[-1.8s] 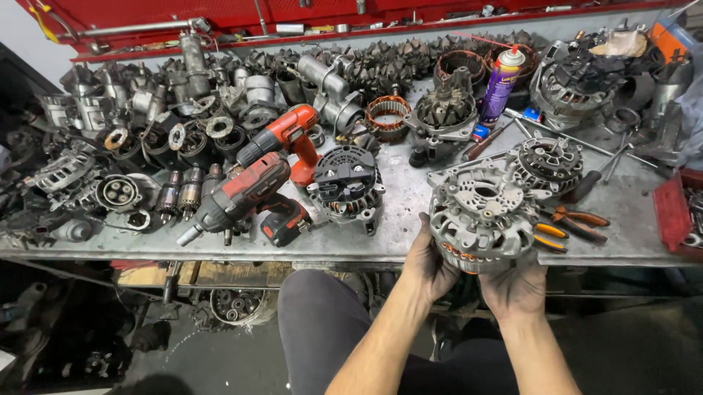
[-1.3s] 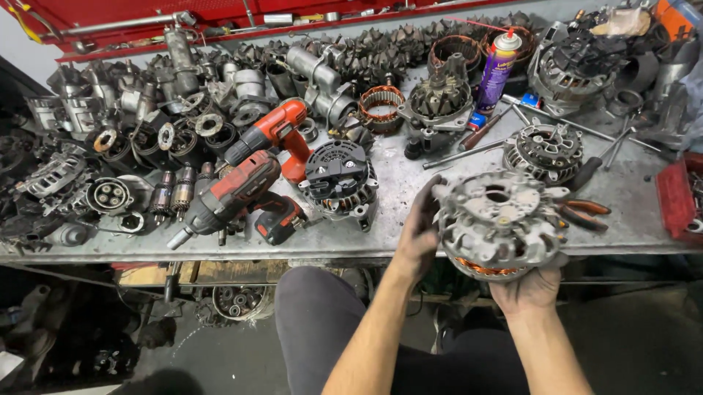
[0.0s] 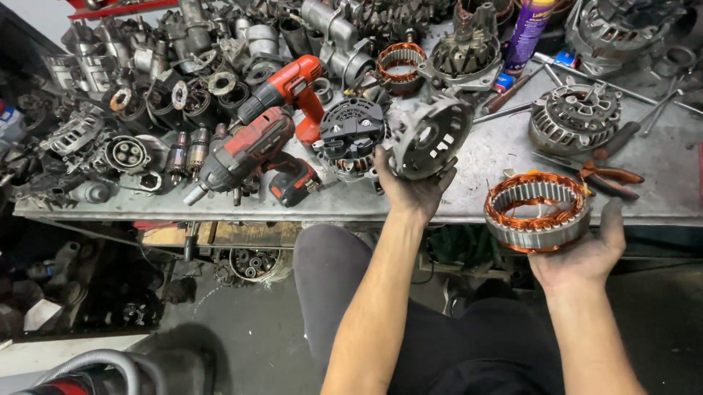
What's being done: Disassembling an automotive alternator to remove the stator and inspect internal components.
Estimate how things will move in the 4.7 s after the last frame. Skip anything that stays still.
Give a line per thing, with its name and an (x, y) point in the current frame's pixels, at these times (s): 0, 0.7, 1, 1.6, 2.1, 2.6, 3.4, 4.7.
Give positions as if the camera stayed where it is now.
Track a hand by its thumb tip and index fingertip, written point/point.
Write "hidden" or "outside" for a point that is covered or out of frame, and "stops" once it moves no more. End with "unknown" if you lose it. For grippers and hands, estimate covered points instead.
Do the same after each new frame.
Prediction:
silver alternator rear housing: (429, 135) (447, 169) (455, 180) (452, 177) (452, 176) (455, 174) (453, 172) (456, 134)
large copper-wound stator ring: (537, 212) (566, 213) (569, 216) (574, 211) (564, 211) (555, 205) (541, 211) (569, 197)
left hand: (376, 150)/(420, 135) (455, 166)/(405, 164) (476, 207)/(417, 160) (472, 212)/(410, 165) (474, 211)/(465, 197) (468, 212)/(469, 195) (471, 224)/(472, 192) (472, 157)/(442, 138)
right hand: (621, 202)/(563, 173) (674, 224)/(605, 235) (678, 231)/(606, 238) (675, 232)/(613, 241) (663, 220)/(602, 225) (639, 207)/(591, 224) (621, 205)/(570, 196) (650, 189)/(598, 155)

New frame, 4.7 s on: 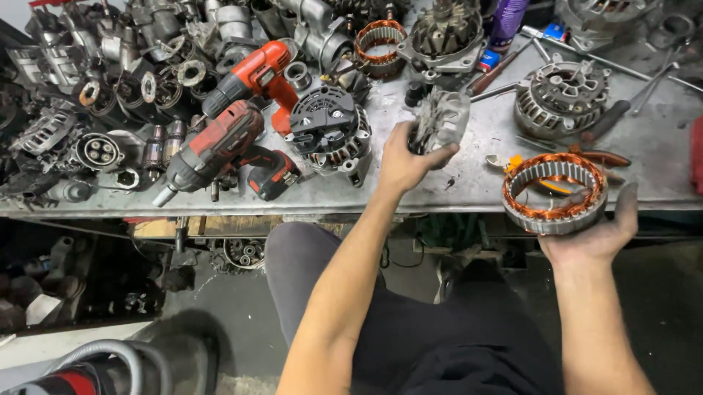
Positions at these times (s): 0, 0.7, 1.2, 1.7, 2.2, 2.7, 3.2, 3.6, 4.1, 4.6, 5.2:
silver alternator rear housing: (439, 123) (427, 146) stops
large copper-wound stator ring: (555, 193) (561, 209) (559, 215) (504, 204) (495, 170) (490, 166) stops
yellow-handled side cutters: (529, 171) (529, 171) (529, 171) (529, 171) (530, 154) (525, 148) stops
small metal screw: hidden hidden hidden hidden hidden (473, 188) (467, 168) hidden hidden hidden (477, 184)
left hand: (453, 150)/(424, 128) (448, 185)/(437, 176) (439, 176)/(432, 184) (414, 174)/(404, 175) (412, 166)/(402, 174) (465, 193)/(466, 192) (458, 174)/(464, 174) (480, 189)/(471, 176) (477, 190)/(473, 180) (476, 192)/(471, 180) (476, 196)/(471, 178)
right hand: (639, 186)/(587, 148) (662, 216)/(600, 226) (651, 219)/(595, 227) (562, 211)/(537, 212) (544, 165)/(552, 175) (474, 196)/(474, 190) (472, 178)/(468, 154) (500, 174)/(506, 153) (487, 181)/(489, 163) (486, 185)/(485, 162) (487, 189)/(486, 161)

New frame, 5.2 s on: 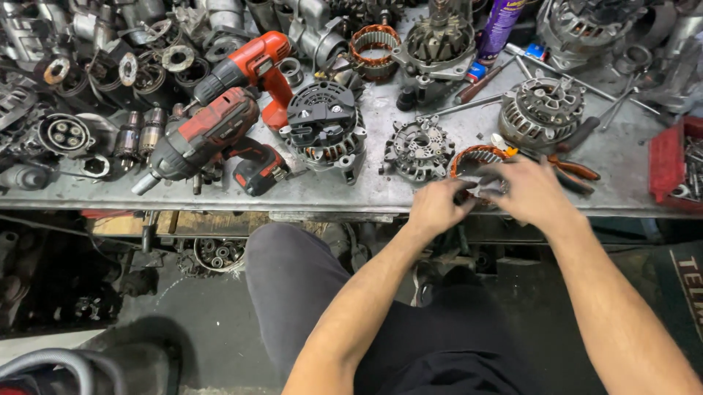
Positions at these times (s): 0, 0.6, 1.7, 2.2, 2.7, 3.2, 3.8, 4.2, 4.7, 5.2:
small metal screw: (475, 191) (473, 187) hidden hidden (492, 194) stops
left hand: (473, 203)/(468, 185) (475, 198)/(469, 183) (468, 178)/(462, 165) (466, 180)/(464, 167) (490, 199)/(486, 189) (498, 207)/(491, 191) (491, 208)/(487, 198) (498, 202)/(487, 196) (473, 162)/(464, 158) (477, 153)/(472, 150)
right hand: (484, 196)/(484, 169) (485, 195)/(479, 176) (527, 232)/(530, 222) (490, 203)/(493, 191) (497, 202)/(498, 194) (504, 211)/(514, 181) (498, 198)/(504, 182) (507, 190)/(504, 183) (497, 201)/(501, 194) (494, 200)/(499, 191)

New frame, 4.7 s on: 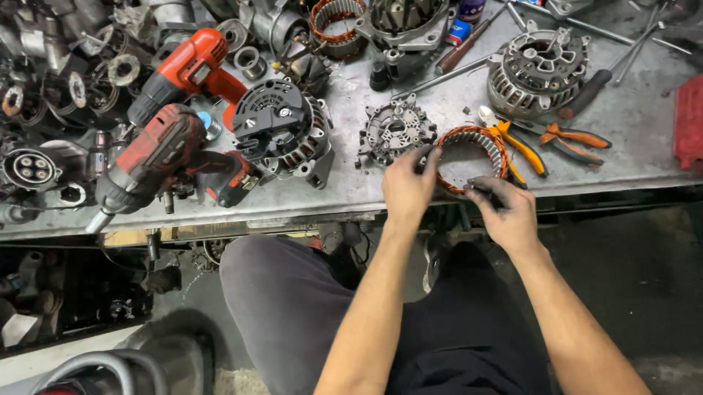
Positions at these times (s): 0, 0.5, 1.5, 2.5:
silver alternator rear housing: (397, 132) (397, 132) (400, 130) (368, 128)
left hand: (438, 151)/(430, 146) (444, 139)/(440, 134) (414, 168)/(406, 137) (389, 196)/(373, 178)
right hand: (472, 192)/(476, 183) (466, 192)/(472, 181) (462, 185)/(471, 175) (515, 235)/(523, 222)

